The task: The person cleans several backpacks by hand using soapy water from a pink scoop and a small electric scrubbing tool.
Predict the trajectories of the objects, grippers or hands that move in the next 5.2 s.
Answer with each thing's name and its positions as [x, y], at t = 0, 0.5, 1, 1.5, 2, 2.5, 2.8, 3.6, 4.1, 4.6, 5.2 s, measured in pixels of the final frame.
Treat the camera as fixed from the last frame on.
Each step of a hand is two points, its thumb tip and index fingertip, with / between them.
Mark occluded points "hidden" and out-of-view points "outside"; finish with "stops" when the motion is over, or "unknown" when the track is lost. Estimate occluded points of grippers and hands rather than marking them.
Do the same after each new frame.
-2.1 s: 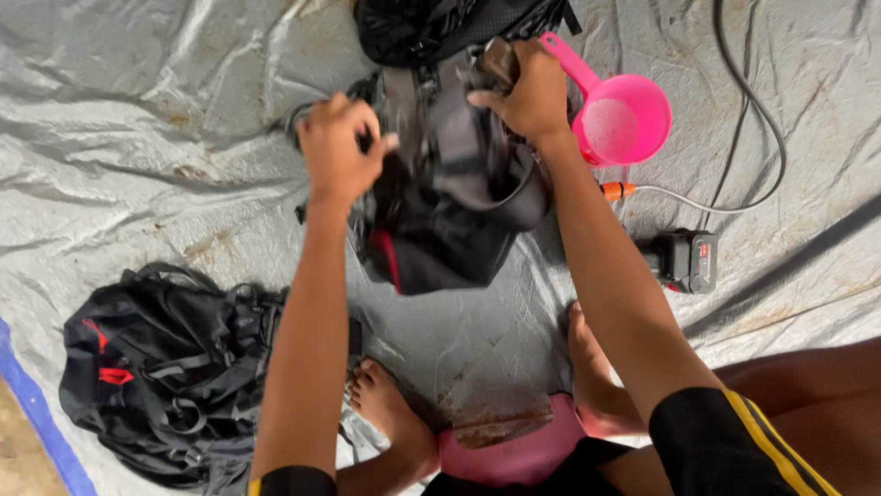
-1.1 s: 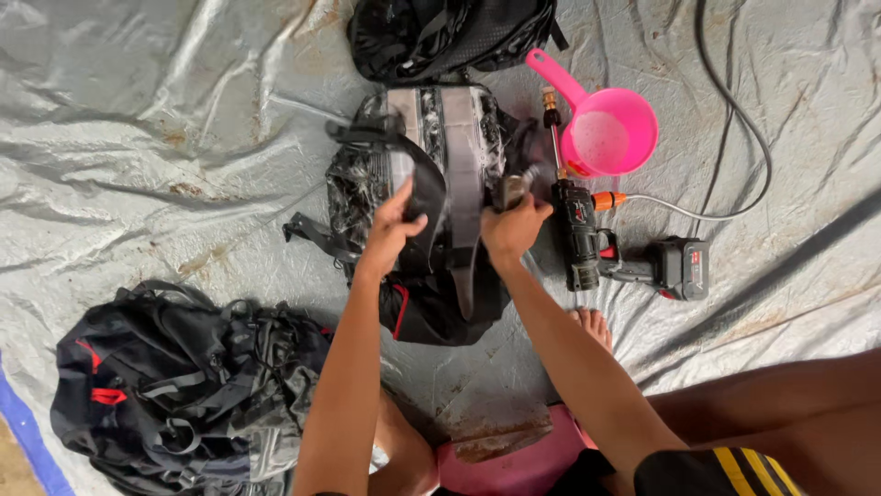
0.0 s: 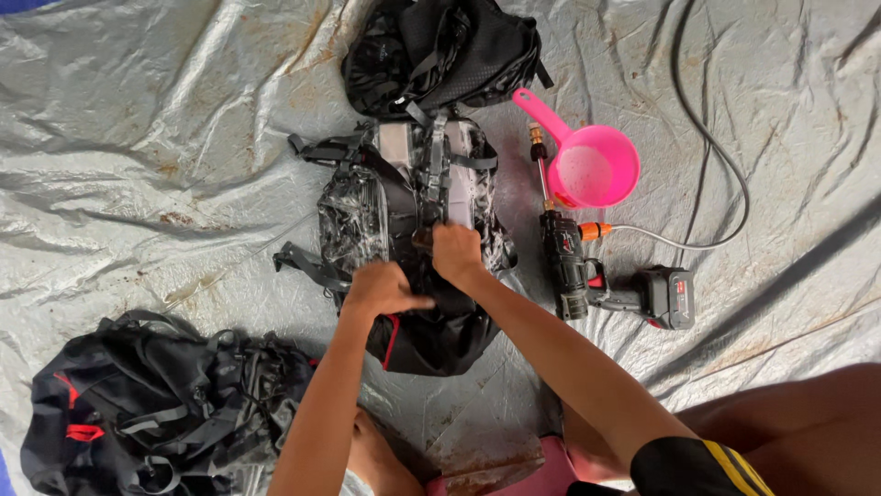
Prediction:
black and grey backpack: [416, 241] [422, 239] [420, 210] [416, 206] [414, 214] [425, 214] [425, 211] stops
small brown scrub brush: [425, 240] [440, 314] [438, 220] [447, 218] [438, 210] [462, 211] [464, 189] [463, 224] [464, 204] [472, 187] [422, 227]
left hand: [432, 302]/[404, 308] [413, 339]/[413, 314] [409, 211]/[417, 214] [406, 203]/[410, 203] [397, 225]/[395, 245] [395, 217]/[394, 223] [399, 206]/[386, 210] [443, 267]/[428, 213] [443, 267]/[426, 207] [453, 269]/[409, 206] [436, 274]/[403, 211]
right hand: [442, 247]/[442, 241] [463, 330]/[439, 303] [459, 232]/[448, 218] [458, 237]/[458, 212] [455, 213]/[443, 200] [471, 214]/[473, 202] [465, 198]/[472, 179] [454, 234]/[440, 209] [465, 217]/[450, 193] [464, 198]/[460, 172] [418, 233]/[406, 215]

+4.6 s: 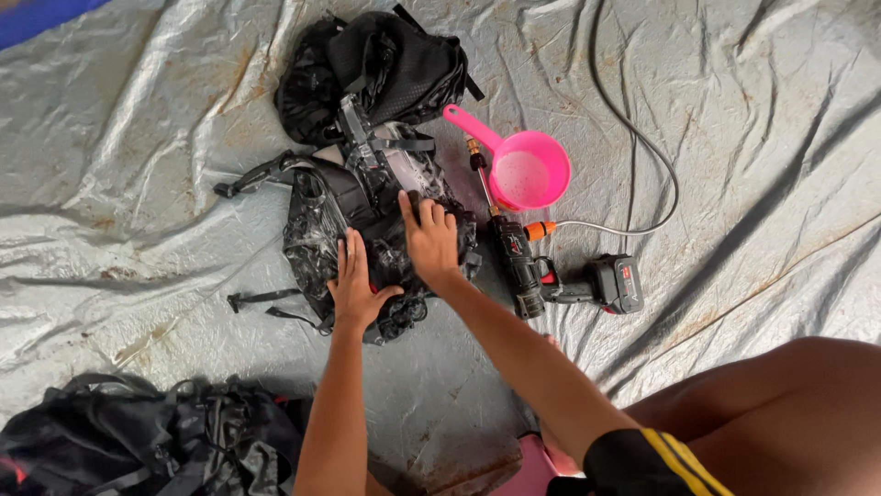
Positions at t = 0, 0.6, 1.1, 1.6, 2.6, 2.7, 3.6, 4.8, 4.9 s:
small brown scrub brush: [416, 205] [372, 250] [379, 247] [425, 220] [438, 217] [457, 248] [445, 246] [443, 233] [445, 232]
left hand: [410, 287]/[358, 231] [395, 294]/[354, 236] [390, 291]/[352, 230] [399, 286]/[352, 231] [403, 293]/[349, 229] [403, 293]/[348, 228] [386, 349]/[383, 314] [392, 328]/[359, 259] [392, 329]/[359, 259]
right hand: [410, 217]/[401, 192] [369, 257]/[354, 240] [376, 254]/[366, 241] [423, 227]/[407, 213] [430, 226]/[423, 201] [443, 258]/[447, 234] [424, 258]/[434, 231] [424, 245]/[435, 216] [424, 246]/[434, 217]

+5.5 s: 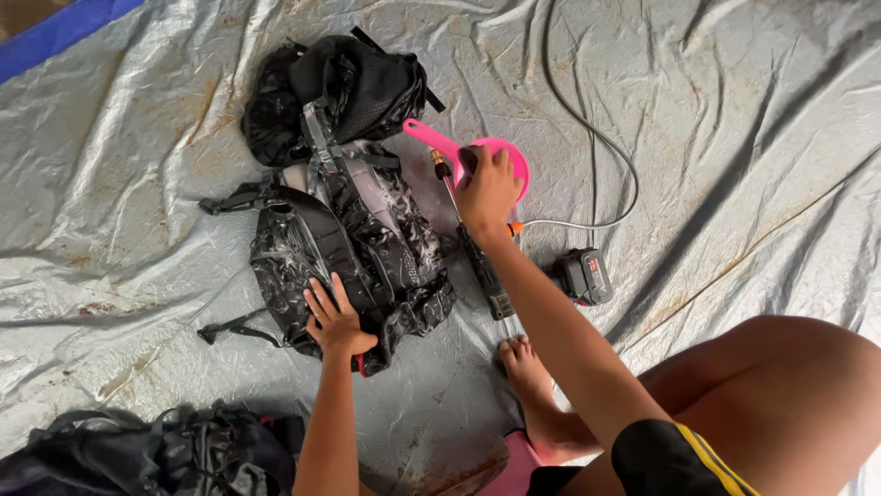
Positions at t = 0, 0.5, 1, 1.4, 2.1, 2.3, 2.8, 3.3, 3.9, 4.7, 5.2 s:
black and grey backpack: [348, 255] [352, 253] [351, 253] [352, 255] [352, 255] [360, 248] [336, 239] stops
small brown scrub brush: [471, 161] [490, 194] stops
black cordless pressure washer gun: [498, 282] [498, 282] [512, 276] [513, 274] [498, 278] [503, 266] [425, 283] [396, 324] [400, 364] [360, 365] [345, 343]
left hand: [373, 340]/[330, 275] [373, 339]/[329, 276] [381, 341]/[331, 282] [411, 296]/[392, 246] [434, 263]/[423, 229] [433, 299]/[379, 263] [400, 295]/[364, 244] [347, 320]/[325, 261] [353, 321]/[309, 277] [338, 325]/[317, 285] [353, 322]/[311, 277]
right hand: [468, 181]/[476, 161] [457, 235]/[462, 206] [463, 271]/[463, 225] [464, 291]/[458, 223] [530, 321]/[502, 276] [523, 297]/[508, 263] [460, 318]/[445, 282] [447, 347]/[416, 319] [468, 378]/[428, 345] [426, 382]/[384, 347] [413, 354]/[372, 316]

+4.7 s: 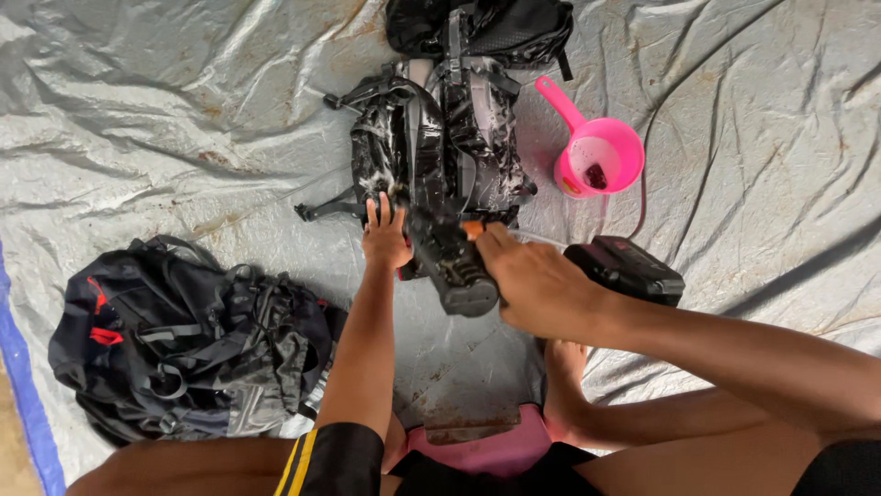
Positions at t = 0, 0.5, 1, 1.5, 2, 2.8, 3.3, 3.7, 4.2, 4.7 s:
black cordless pressure washer gun: [471, 259] [472, 231] [474, 209] [499, 185] [476, 233] [485, 198] [477, 265] [495, 267] [516, 216] [510, 216]
left hand: [408, 248]/[401, 206] [423, 250]/[401, 196] [428, 248]/[399, 193] [428, 250]/[400, 194] [424, 251]/[397, 206] [429, 248]/[400, 193] [417, 248]/[393, 200] [419, 243]/[410, 190] [428, 241]/[410, 191] [428, 242]/[410, 192]
right hand: [514, 301]/[486, 258] [514, 271]/[489, 224] [514, 254]/[493, 207] [534, 227]/[517, 182] [518, 267]/[489, 221] [519, 235]/[503, 194] [527, 291]/[498, 261] [553, 294]/[524, 267] [528, 255]/[525, 218] [516, 270]/[519, 246]

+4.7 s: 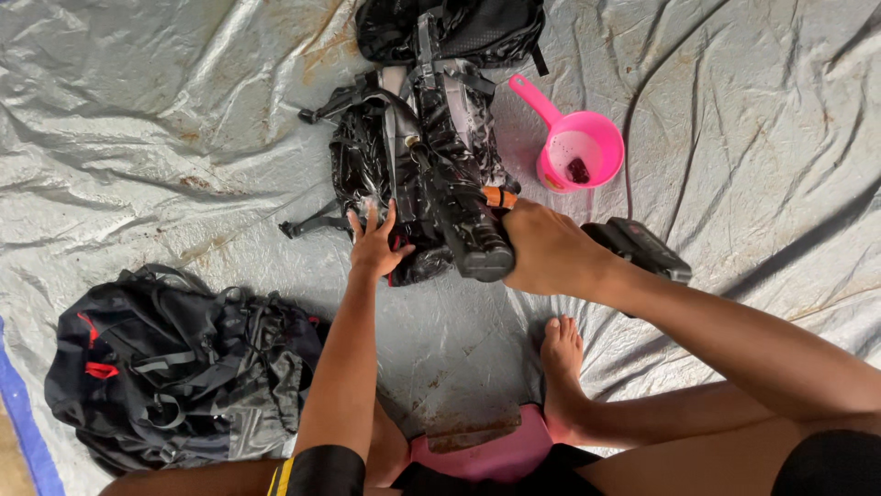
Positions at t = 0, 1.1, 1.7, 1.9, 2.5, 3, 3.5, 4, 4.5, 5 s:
black cordless pressure washer gun: [485, 223] [524, 172] [528, 164] [531, 176] [553, 176] [543, 246] [510, 213] [504, 213] [505, 217] [531, 243]
left hand: [415, 250]/[392, 201] [417, 250]/[391, 200] [417, 250]/[391, 199] [417, 250]/[391, 199] [418, 249]/[391, 199] [447, 261]/[396, 196] [426, 263]/[392, 200] [428, 253]/[416, 185] [427, 231]/[450, 200] [422, 235]/[443, 205]
right hand: [493, 278]/[496, 252] [543, 224]/[549, 204] [550, 214]/[555, 209] [555, 223]/[558, 211] [574, 225]/[580, 205] [587, 273]/[572, 259] [547, 257]/[532, 237] [538, 255]/[535, 232] [532, 256]/[530, 236] [555, 289]/[548, 263]

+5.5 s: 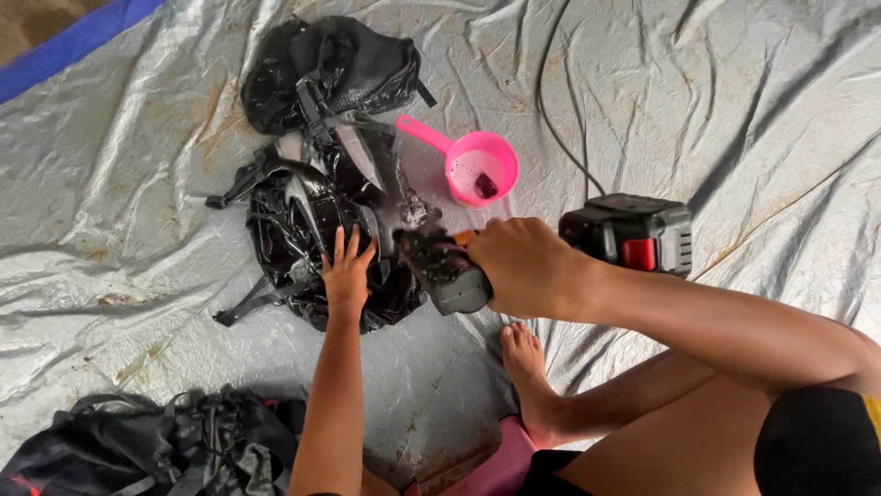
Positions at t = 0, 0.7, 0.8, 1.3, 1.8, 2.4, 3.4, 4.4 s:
black and grey backpack: [337, 223] [338, 224] [339, 224] [341, 225] [348, 219] [339, 225] [348, 248] [357, 258]
black cordless pressure washer gun: [457, 269] [470, 255] [469, 245] [454, 217] [470, 239] [479, 253] stops
left hand: [362, 290]/[377, 238] [358, 278]/[375, 242] [358, 279]/[376, 241] [356, 276]/[375, 237] [365, 285]/[381, 235] [369, 289]/[376, 231] [360, 278]/[289, 256] [362, 281]/[308, 263]
right hand: [495, 302]/[488, 271] [508, 288]/[503, 262] [509, 279]/[502, 256] [486, 260]/[464, 206] [486, 253]/[477, 230] [485, 267]/[480, 242] [375, 279]/[390, 209] [395, 281]/[385, 241]

